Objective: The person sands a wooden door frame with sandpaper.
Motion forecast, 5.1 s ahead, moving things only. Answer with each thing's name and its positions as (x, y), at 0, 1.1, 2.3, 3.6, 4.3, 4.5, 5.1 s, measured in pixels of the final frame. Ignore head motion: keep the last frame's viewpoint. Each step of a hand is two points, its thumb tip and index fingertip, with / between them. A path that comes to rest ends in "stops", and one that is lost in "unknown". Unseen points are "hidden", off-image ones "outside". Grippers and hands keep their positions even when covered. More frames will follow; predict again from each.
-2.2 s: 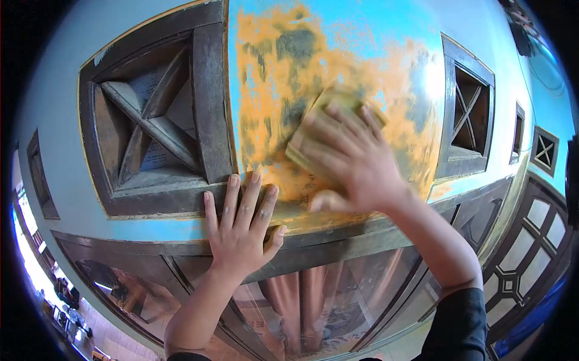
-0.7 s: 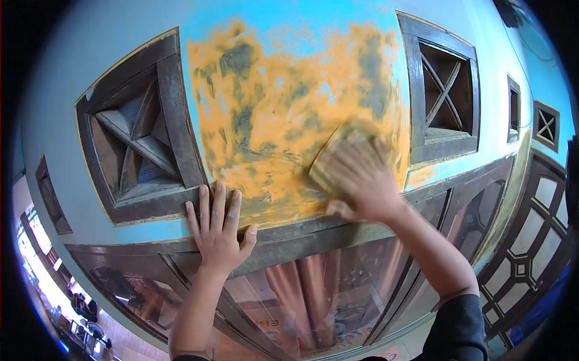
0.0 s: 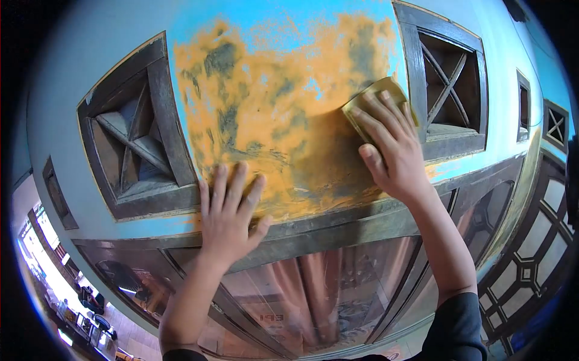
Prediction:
yellow-green sandpaper sheet: (380, 113) (277, 135) (234, 58) (231, 162) hidden hidden hidden
left hand: (267, 217)/(258, 177) (321, 177)/(314, 109) (288, 80)/(279, 28) (275, 177)/(262, 129) (269, 142)/(256, 89) (260, 115)/(255, 63) (285, 40)/outside
right hand: (353, 157)/(355, 119) (371, 185)/(368, 153) (397, 160)/(411, 125) (363, 189)/(366, 163) (357, 189)/(361, 157) (351, 100)/(343, 64) (369, 50)/(368, 25)

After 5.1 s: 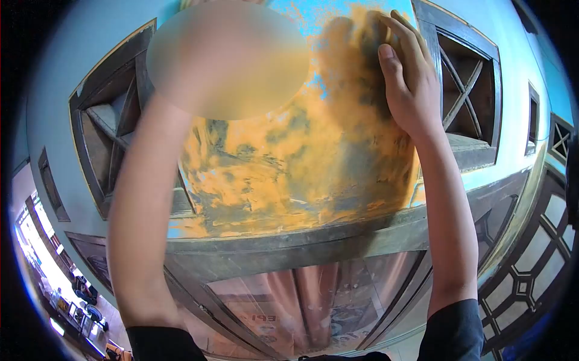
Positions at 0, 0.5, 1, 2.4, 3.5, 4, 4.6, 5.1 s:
yellow-green sandpaper sheet: hidden hidden (330, 119) (312, 236) (258, 141) (300, 15) (202, 39) (263, 32)
left hand: (288, 29)/outside (327, 54)/outside (347, 155)/(358, 107) (307, 264)/(322, 258) (241, 213)/(230, 180) (243, 219)/(229, 181) (243, 220)/(234, 186) (240, 220)/(234, 186)
right hand: (385, 46)/(386, 17) (396, 47)/(398, 20) (416, 42)/(417, 18) (371, 129)/(363, 81) (270, 214)/(227, 138) (274, 33)/outside (189, 67)/(163, 25) (251, 78)/(238, 25)

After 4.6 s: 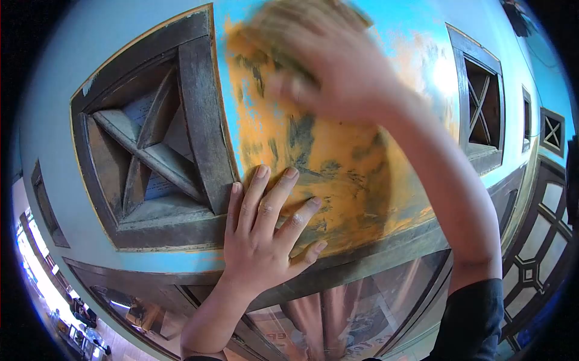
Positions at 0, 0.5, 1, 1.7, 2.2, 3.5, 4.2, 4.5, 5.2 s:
yellow-green sandpaper sheet: (303, 36) (358, 46) (442, 92) (459, 170) (404, 232) (387, 199) (376, 187) (402, 142) (354, 163)
left hand: (324, 240)/(307, 205) (320, 241)/(310, 205) (320, 240)/(304, 204) (321, 260)/(306, 232) (327, 268)/(318, 240) (319, 247)/(304, 204) (309, 261)/(286, 225) (306, 263)/(284, 229) (277, 278)/(259, 248)
right hand: (276, 65)/(251, 6) (338, 90)/(328, 32) (411, 116)/(417, 72) (429, 184)/(450, 153) (385, 259)/(396, 226) (368, 242)/(361, 209) (359, 236)/(352, 199) (375, 185)/(377, 144) (342, 209)/(333, 171)

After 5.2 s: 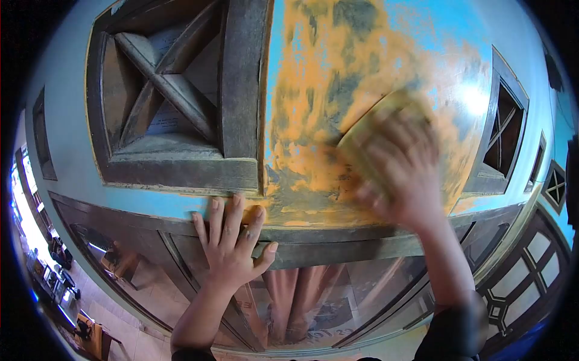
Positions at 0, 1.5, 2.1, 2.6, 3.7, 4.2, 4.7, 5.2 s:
yellow-green sandpaper sheet: (384, 140) (360, 80) (359, 208) (457, 170) (455, 219) (410, 234) (456, 213) (429, 223)
left hand: (271, 243)/(260, 206) (258, 246)/(242, 210) (255, 250)/(234, 210) (319, 248)/(317, 207) (349, 254)/(334, 216) (354, 256)/(332, 215) (356, 256)/(335, 218) (355, 256)/(352, 225)
right hand: (359, 184)/(361, 142) (324, 124)/(333, 63) (335, 244)/(335, 211) (423, 191)/(443, 158) (428, 228)/(446, 208) (383, 259)/(398, 232) (426, 224)/(445, 203) (406, 240)/(421, 218)

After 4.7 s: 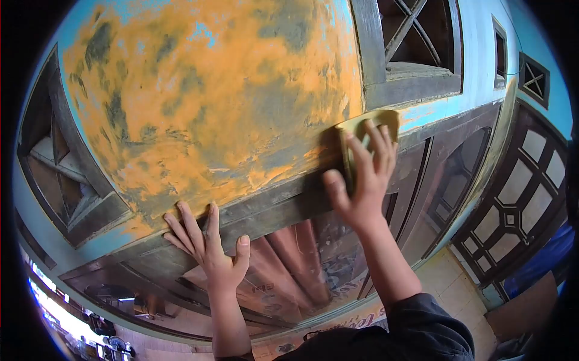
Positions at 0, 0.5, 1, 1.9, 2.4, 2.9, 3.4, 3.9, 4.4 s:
yellow-green sandpaper sheet: (367, 143) (336, 166) (332, 159) (393, 146) (398, 144) (426, 117) (449, 120) (441, 117) (451, 114)
left hand: (246, 234)/(207, 203) (248, 233)/(225, 204) (265, 208)/(242, 163) (352, 147)/(363, 106) (351, 146)/(360, 106) (364, 164)/(379, 128) (365, 166)/(378, 133) (369, 166)/(375, 135) (376, 169)/(381, 135)
right hand: (324, 171)/(341, 134) (315, 194)/(316, 164) (311, 202)/(309, 162) (371, 171)/(383, 137) (382, 171)/(393, 136) (403, 146)/(414, 113) (421, 132)/(438, 107) (424, 136)/(433, 110) (430, 125)/(443, 103)

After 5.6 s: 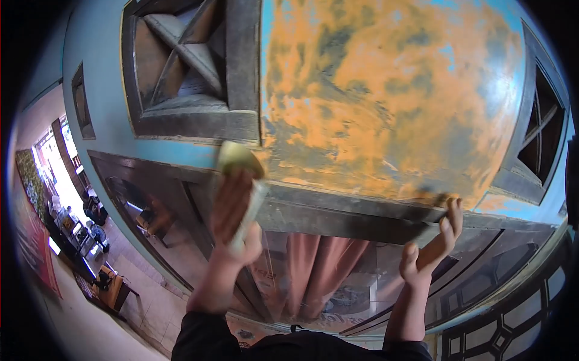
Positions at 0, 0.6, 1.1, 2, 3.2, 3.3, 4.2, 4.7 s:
yellow-green sandpaper sheet: (240, 188) (185, 155) (191, 157) (159, 151) (199, 162) (167, 150) (186, 148) (173, 148)
left hand: (257, 217)/(255, 179) (214, 176)/(205, 141) (210, 185)/(205, 151) (184, 172)/(178, 141) (214, 190)/(214, 159) (185, 172)/(184, 141) (207, 176)/(206, 142) (193, 167)/(189, 136)
right hand: (405, 246)/(443, 215) (393, 218)/(431, 189) (354, 198)/(384, 161) (330, 144)/(354, 105) (334, 142)/(354, 103) (336, 144)/(356, 105) unknown

